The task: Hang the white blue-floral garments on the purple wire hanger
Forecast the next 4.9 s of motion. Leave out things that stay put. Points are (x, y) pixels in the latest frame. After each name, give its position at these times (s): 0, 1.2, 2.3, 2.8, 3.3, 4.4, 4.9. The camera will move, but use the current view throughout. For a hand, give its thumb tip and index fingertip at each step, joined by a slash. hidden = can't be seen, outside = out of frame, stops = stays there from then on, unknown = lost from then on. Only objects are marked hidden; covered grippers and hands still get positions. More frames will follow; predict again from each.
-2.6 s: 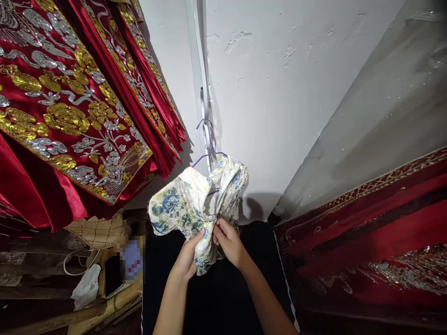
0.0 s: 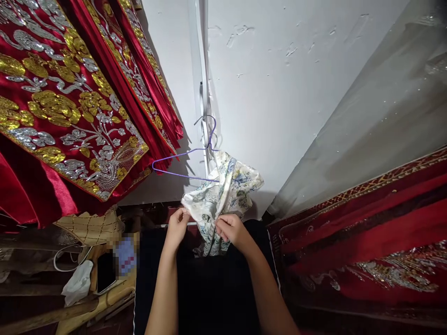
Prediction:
white blue-floral garment: (219, 201) (225, 221) (241, 234) (193, 231) (203, 228) (214, 212) (219, 206)
purple wire hanger: (199, 162) (199, 162) (199, 162) (199, 162) (199, 162) (220, 160) (208, 157)
left hand: (193, 212)/(191, 214) (216, 221)/(213, 227) (207, 233)/(209, 237) (157, 223)/(160, 230) (166, 232)/(167, 243) (170, 177)/(177, 173) (168, 167)/(169, 166)
right hand: (216, 222)/(219, 234) (241, 205)/(243, 210) (258, 207)/(252, 202) (218, 186)/(215, 187) unknown

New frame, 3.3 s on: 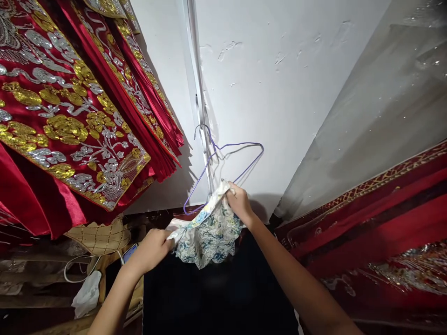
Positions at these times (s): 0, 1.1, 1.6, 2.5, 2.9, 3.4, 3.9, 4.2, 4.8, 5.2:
white blue-floral garment: (207, 234) (216, 217) (221, 211) (229, 203) (220, 200) (219, 238) (179, 259) (186, 241) (214, 207) (219, 207)
purple wire hanger: (222, 167) (218, 167) (206, 164) (220, 155) (218, 146) (176, 187) (175, 231) (167, 213) (204, 168) (203, 167)
left hand: (171, 239)/(172, 251) (172, 185)/(179, 181) (169, 175)/(171, 174) (177, 169)/(180, 166) (185, 178)/(190, 173) (191, 188)/(200, 186) (169, 236)/(165, 245) (153, 199)/(152, 197) (201, 217)/(205, 200) (211, 230)/(212, 239)

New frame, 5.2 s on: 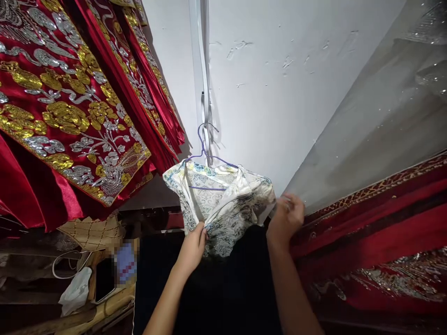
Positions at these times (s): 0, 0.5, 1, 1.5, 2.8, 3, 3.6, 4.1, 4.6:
white blue-floral garment: (218, 207) (207, 205) (217, 206) (215, 207) (239, 211) (232, 220) (208, 238) (224, 248) (223, 232)
left hand: (208, 229)/(209, 237) (217, 233)/(222, 229) (213, 190)/(207, 176) (212, 186)/(200, 162) (215, 193)/(198, 178) (203, 190)/(194, 181) (189, 227)/(188, 226) (220, 232)/(227, 233) (200, 234)/(195, 244)
right hand: (280, 201)/(282, 198) (214, 237)/(213, 232) (212, 226)/(215, 233) (226, 199)/(224, 184) (317, 213)/(305, 223) (297, 226)/(289, 241) (229, 216)/(219, 224) (227, 224)/(224, 223) (249, 200)/(248, 198)

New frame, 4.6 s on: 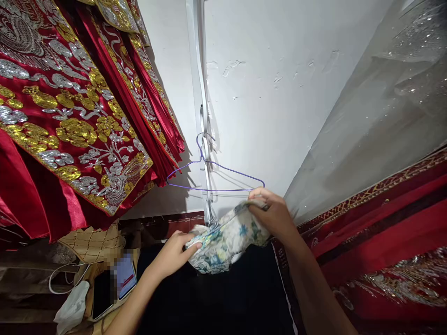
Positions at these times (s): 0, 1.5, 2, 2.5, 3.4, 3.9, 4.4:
white blue-floral garment: (225, 239) (221, 224) (222, 223) (217, 214) (220, 269) (182, 280) (206, 214)
purple wire hanger: (212, 176) (218, 174) (211, 174) (205, 170) (175, 226) (198, 242) (206, 162)
left hand: (202, 242)/(198, 252) (171, 196)/(176, 193) (165, 182)/(167, 177) (168, 188)/(169, 187) (178, 199)/(186, 201) (211, 209)/(227, 221) unknown
right hand: (249, 206)/(248, 204) (275, 191)/(278, 172) (272, 196)/(274, 209) unknown

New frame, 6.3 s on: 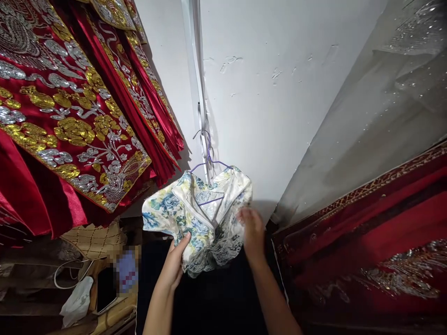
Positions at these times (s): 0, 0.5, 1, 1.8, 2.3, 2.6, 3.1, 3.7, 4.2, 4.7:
white blue-floral garment: (203, 221) (202, 221) (198, 218) (211, 209) (209, 212) (209, 213) (209, 213) (208, 212) (209, 210) (207, 205)
left hand: (188, 235)/(184, 230) (192, 235)/(191, 228) (186, 232)/(181, 225) (211, 239)/(210, 246) (197, 201)/(190, 184) (203, 183)/(204, 167) (209, 182)/(210, 184) (208, 181)/(205, 187) (210, 183)/(209, 188) (142, 202)/(141, 211)
right hand: (246, 209)/(238, 213) (219, 223)/(220, 245) (210, 236)/(218, 249) (213, 191)/(211, 200) (208, 189)/(206, 198) (215, 175)/(213, 172) (217, 177)/(214, 185) (210, 178)/(209, 187) (211, 182)/(212, 192) (209, 212)/(212, 224)

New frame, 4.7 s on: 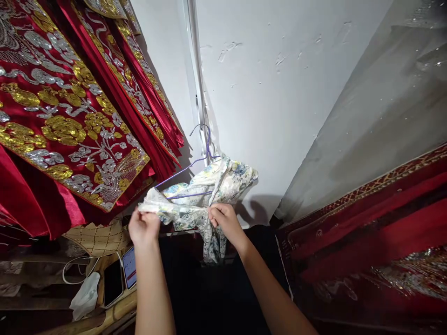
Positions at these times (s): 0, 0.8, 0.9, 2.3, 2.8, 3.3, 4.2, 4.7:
white blue-floral garment: (208, 203) (217, 244) (217, 250) (211, 235) (214, 227) (210, 219) (232, 217) (222, 210)
purple wire hanger: (199, 177) (199, 177) (199, 177) (199, 177) (199, 177) (215, 176) (215, 167) (209, 167)
left hand: (141, 201)/(141, 210) (212, 220)/(216, 215) (211, 220)/(217, 215) (198, 238)/(196, 239) (177, 217)/(177, 224) (172, 200)/(172, 205) (172, 177)/(172, 177) (166, 187)/(167, 192)

